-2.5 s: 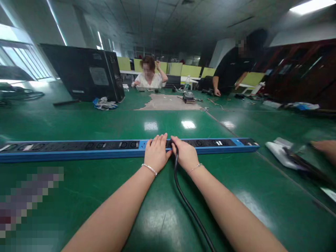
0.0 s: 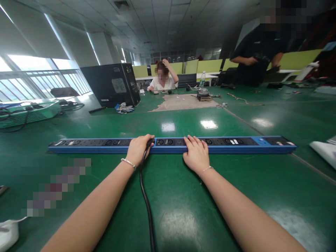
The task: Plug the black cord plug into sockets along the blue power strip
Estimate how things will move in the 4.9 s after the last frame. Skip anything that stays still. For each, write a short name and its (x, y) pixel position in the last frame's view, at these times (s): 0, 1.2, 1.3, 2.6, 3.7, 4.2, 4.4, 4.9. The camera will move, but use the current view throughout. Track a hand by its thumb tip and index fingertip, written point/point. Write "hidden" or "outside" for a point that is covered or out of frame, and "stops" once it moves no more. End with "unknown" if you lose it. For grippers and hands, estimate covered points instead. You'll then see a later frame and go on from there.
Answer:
black power cord plug: (150, 143) (118, 139) (119, 140) (108, 133) (149, 141) (149, 142) (149, 143) (167, 137)
left hand: (153, 143)/(154, 138) (120, 140)/(119, 135) (122, 140)/(121, 135) (115, 133)/(110, 128) (152, 142)/(153, 136) (153, 143)/(153, 138) (153, 143)/(154, 139) (170, 139)/(169, 133)

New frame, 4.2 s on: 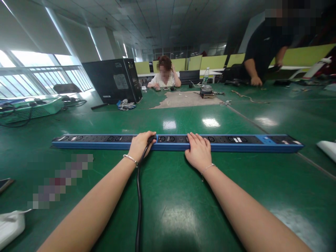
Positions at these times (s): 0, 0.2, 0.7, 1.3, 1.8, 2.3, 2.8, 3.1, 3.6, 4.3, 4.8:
black power cord plug: (151, 139) (151, 140) (168, 134) (180, 133) (182, 140) (179, 147) (179, 144) (180, 142) (182, 135) (227, 135) (223, 138)
left hand: (154, 140)/(155, 135) (155, 140)/(155, 136) (172, 136)/(171, 130) (184, 136)/(182, 131) (185, 140)/(183, 136) (177, 144)/(179, 134) (176, 144)/(177, 135) (178, 145)/(177, 136) (179, 146)/(177, 136) (181, 147)/(178, 138) (181, 147)/(178, 138)
right hand: (189, 148)/(187, 135) (190, 148)/(188, 135) (190, 148)/(187, 135) (191, 147)/(187, 136) (191, 147)/(187, 136) (180, 150)/(176, 134) (179, 142)/(175, 137) (181, 141)/(176, 134) (181, 137)/(178, 129) (229, 135)/(226, 130) (223, 139)/(220, 132)

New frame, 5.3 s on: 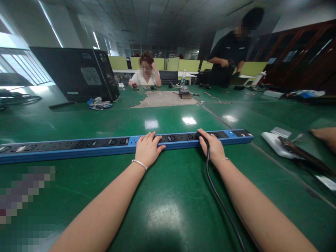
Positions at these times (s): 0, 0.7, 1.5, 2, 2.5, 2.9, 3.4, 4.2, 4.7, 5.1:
black power cord plug: (200, 135) (200, 135) (227, 132) (224, 133) (225, 134) (244, 130) (235, 131) (232, 133) (232, 133) (233, 130)
right hand: (200, 138)/(197, 131) (199, 135)/(199, 132) (230, 131)/(227, 129) (225, 133)/(223, 131) (224, 134)/(223, 131) (249, 130)/(243, 129) (236, 130)/(235, 129) (232, 133)/(231, 131) (233, 134)/(233, 130) (237, 129)/(236, 126)

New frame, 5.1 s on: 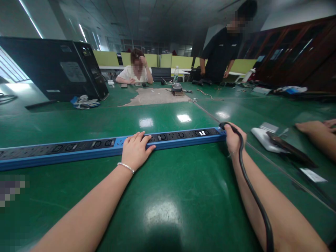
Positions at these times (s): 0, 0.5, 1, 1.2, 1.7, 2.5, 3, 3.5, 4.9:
black power cord plug: (224, 126) (217, 128) (216, 127) (215, 128) (217, 129) (217, 130) (216, 130) (199, 128) (193, 130)
left hand: (154, 146)/(150, 137) (154, 146)/(150, 137) (154, 145)/(150, 137) (154, 145)/(150, 137) (154, 145)/(150, 137) (154, 145)/(150, 137) (154, 146)/(151, 137) (154, 145)/(151, 137) (191, 138)/(193, 132)
right hand: (228, 125)/(227, 123) (218, 127)/(218, 123) (217, 126)/(217, 123) (217, 127)/(216, 124) (218, 127)/(217, 125) (216, 131)/(216, 126) (217, 130)/(216, 128) (202, 127)/(201, 122) (190, 129)/(184, 127)

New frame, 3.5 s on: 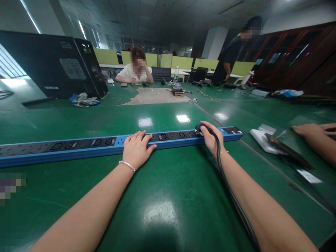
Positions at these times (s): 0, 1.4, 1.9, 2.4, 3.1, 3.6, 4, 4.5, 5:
black power cord plug: (200, 129) (194, 130) (194, 135) (192, 134) (194, 134) (195, 133) (194, 129) (167, 127) (154, 129)
left hand: (155, 145)/(151, 137) (191, 138)/(193, 132) (191, 136)/(193, 131) (192, 135)/(194, 130) (193, 135)/(193, 130) (194, 134)/(193, 130) (197, 129)/(195, 124) (173, 129)/(172, 127) (160, 130)/(160, 127)
right hand: (203, 127)/(202, 123) (191, 129)/(185, 127) (172, 139)/(165, 139) (186, 147)/(179, 141) (198, 132)/(194, 130) stops

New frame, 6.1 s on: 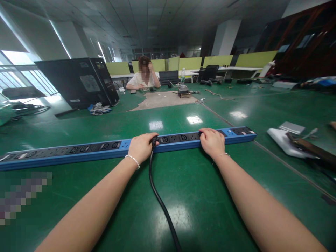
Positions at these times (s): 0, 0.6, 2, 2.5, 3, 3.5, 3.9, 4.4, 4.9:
black power cord plug: (154, 140) (156, 141) (121, 139) (124, 144) (124, 145) (123, 143) (85, 139) (90, 142) (92, 146)
left hand: (158, 142)/(158, 135) (159, 141)/(160, 134) (125, 141)/(126, 134) (127, 145)/(129, 138) (128, 145)/(129, 138) (126, 143)/(128, 136) (91, 138)/(92, 133) (93, 144)/(95, 137) (94, 148)/(98, 141)
right hand: (204, 134)/(199, 132) (175, 139)/(174, 133) (176, 138)/(175, 133) (176, 138)/(175, 133) (176, 139)/(175, 132) (168, 139)/(168, 133) stops

